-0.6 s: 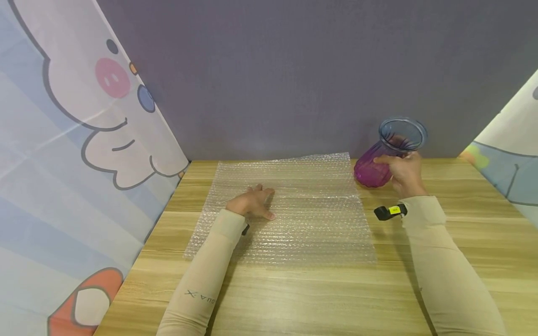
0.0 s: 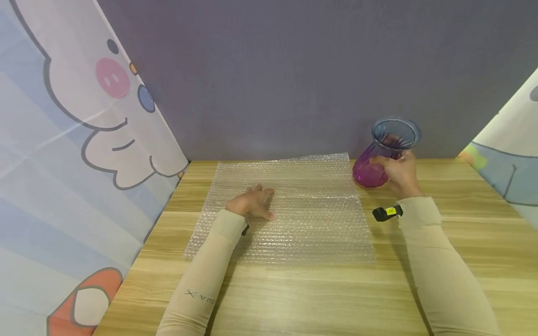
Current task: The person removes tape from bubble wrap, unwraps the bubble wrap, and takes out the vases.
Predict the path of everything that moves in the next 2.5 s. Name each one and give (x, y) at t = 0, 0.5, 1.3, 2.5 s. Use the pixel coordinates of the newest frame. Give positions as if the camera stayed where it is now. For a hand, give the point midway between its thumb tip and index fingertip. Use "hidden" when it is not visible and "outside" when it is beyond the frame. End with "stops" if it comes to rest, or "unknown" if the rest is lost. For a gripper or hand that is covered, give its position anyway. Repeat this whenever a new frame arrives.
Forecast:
right hand: (382, 150) (383, 149) (382, 144) (380, 139)

